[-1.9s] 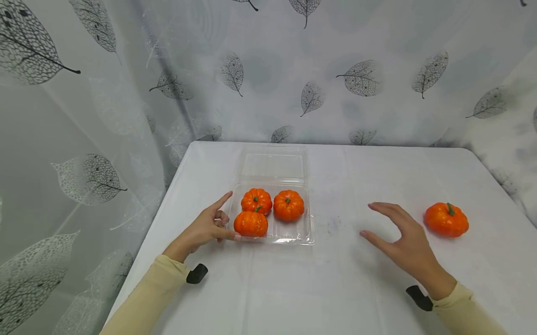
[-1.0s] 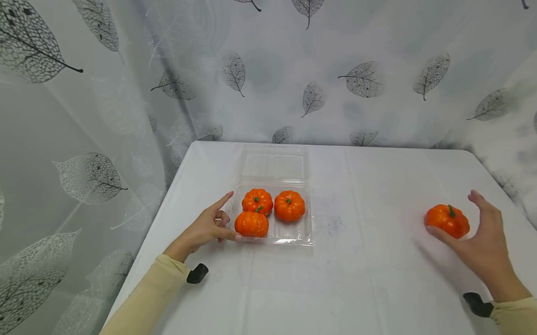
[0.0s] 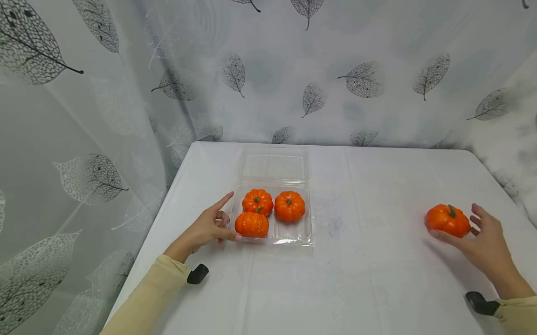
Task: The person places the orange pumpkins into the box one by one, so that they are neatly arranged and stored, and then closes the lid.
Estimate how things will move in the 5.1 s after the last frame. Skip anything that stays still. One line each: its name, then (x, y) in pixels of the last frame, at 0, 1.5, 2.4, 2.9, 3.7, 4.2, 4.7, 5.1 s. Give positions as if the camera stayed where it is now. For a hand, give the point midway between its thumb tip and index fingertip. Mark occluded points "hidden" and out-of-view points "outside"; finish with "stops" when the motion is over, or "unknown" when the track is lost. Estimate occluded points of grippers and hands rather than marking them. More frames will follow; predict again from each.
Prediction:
small orange pumpkin: (447, 221) (427, 218) (364, 225) (336, 227) (299, 228) (292, 228) stops
right hand: (460, 216) (437, 217) (375, 221) (347, 224) (311, 224) (302, 226) stops

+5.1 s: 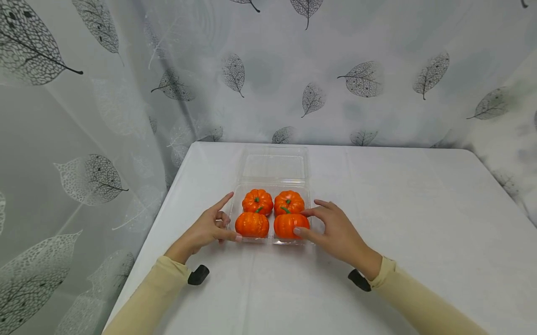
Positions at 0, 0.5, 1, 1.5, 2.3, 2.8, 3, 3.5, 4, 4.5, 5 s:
left hand: (239, 214) (239, 214) (239, 214) (239, 214) (238, 211) (222, 174) (222, 161) (203, 133) (196, 145) (208, 152) (213, 153)
right hand: (300, 223) (299, 227) (297, 227) (295, 227) (296, 227) (295, 219) (296, 203) (314, 141) (330, 137) (327, 156) (325, 157)

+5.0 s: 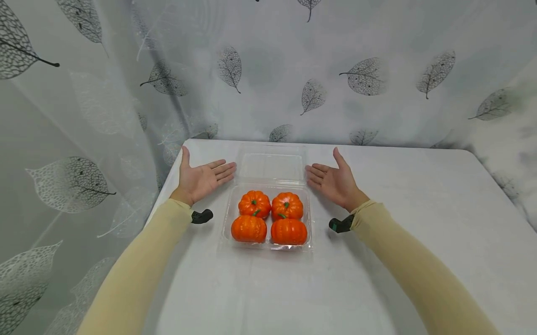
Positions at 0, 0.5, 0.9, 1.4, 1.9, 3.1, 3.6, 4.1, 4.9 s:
clear plastic box with hinged lid: (270, 200) (270, 193) (270, 195) (269, 210) (269, 215) stops
left hand: (208, 153) (206, 144) (212, 147) (221, 184) (219, 205) (222, 249) stops
right hand: (325, 157) (329, 146) (332, 146) (320, 184) (318, 205) (311, 255) stops

